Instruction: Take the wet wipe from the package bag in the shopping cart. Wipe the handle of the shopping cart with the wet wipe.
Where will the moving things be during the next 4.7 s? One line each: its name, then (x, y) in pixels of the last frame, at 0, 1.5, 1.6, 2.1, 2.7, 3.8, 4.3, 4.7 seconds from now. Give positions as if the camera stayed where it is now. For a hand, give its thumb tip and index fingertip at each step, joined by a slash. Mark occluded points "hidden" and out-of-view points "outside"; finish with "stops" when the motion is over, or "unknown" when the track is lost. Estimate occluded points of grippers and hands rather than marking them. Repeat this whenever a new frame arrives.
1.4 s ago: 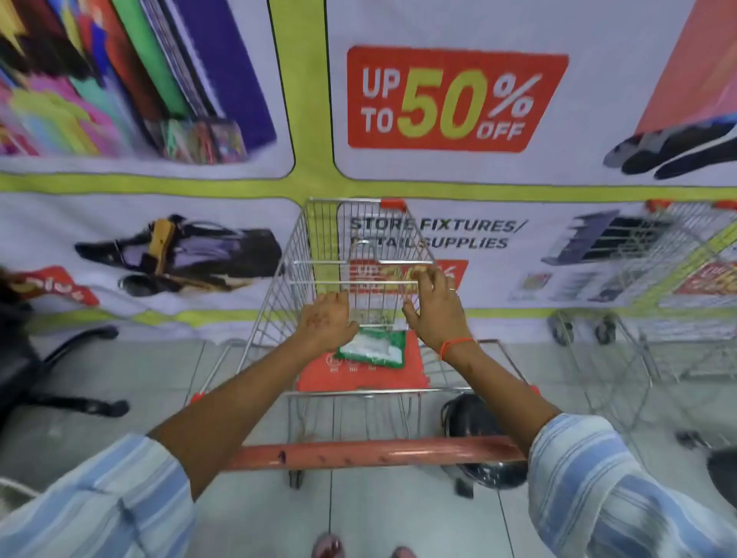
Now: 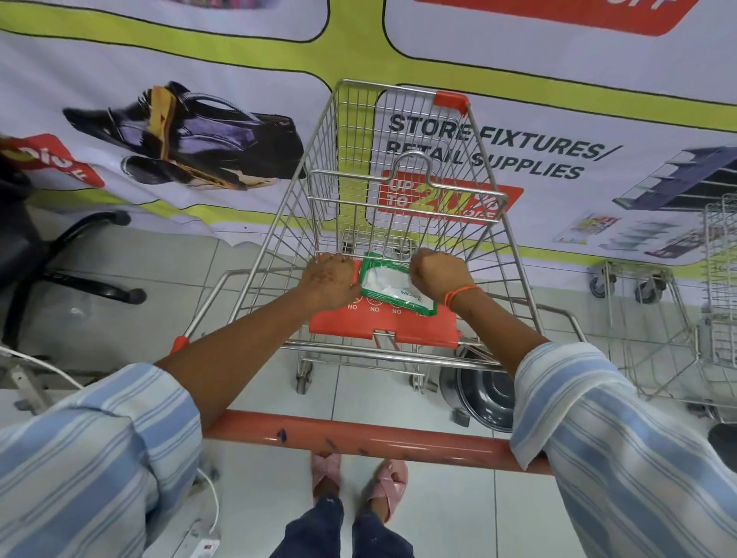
white wet wipe: hidden hidden hidden (376, 283) (334, 322) (277, 413) (345, 435) (363, 415)
green wet wipe package: (396, 285) (390, 311) (387, 302) (388, 283) (398, 306) stops
left hand: (360, 283)/(344, 272) (269, 355)/(275, 326) (269, 354)/(277, 330) (266, 350)/(278, 335) (246, 364)/(260, 348) (211, 404)/(233, 395) (217, 394)/(229, 392) (217, 390)/(223, 385)
right hand: (416, 266)/(421, 268) (405, 304)/(411, 321) (398, 306)/(398, 315) (401, 320)/(396, 305) (363, 333)/(344, 301) (330, 476)/(301, 419) (402, 527)/(359, 444) (411, 462)/(372, 434)

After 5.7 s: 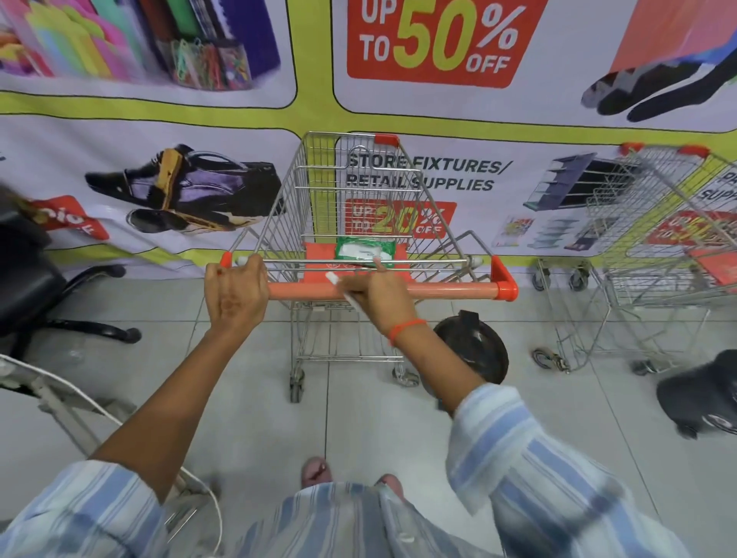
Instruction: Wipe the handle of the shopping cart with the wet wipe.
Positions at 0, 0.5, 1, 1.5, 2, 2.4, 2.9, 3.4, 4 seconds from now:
white wet wipe: (339, 284) (380, 287) (380, 298) (427, 287) (402, 281) (383, 277) (266, 271) (337, 270) (427, 269)
right hand: (350, 283)/(337, 281) (387, 292)/(379, 282) (379, 295)/(369, 288) (432, 287)/(418, 275) (298, 291)/(281, 272) (414, 311)/(391, 277) (277, 315)/(276, 276) (359, 322)/(340, 274) (423, 318)/(426, 277)

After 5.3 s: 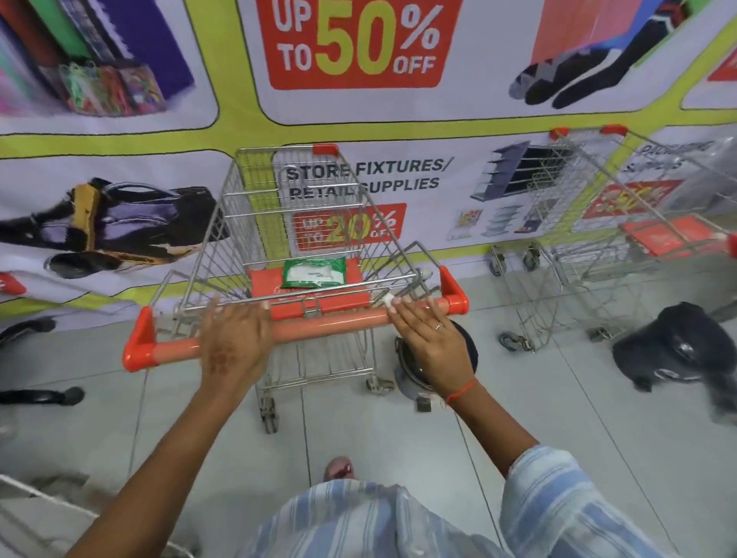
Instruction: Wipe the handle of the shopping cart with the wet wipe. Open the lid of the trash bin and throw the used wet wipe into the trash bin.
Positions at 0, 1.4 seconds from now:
white wet wipe: (390, 300) (483, 344)
left hand: (259, 305)/(256, 324) (462, 317)/(442, 309)
right hand: (417, 327)/(393, 303) (483, 355)/(487, 350)

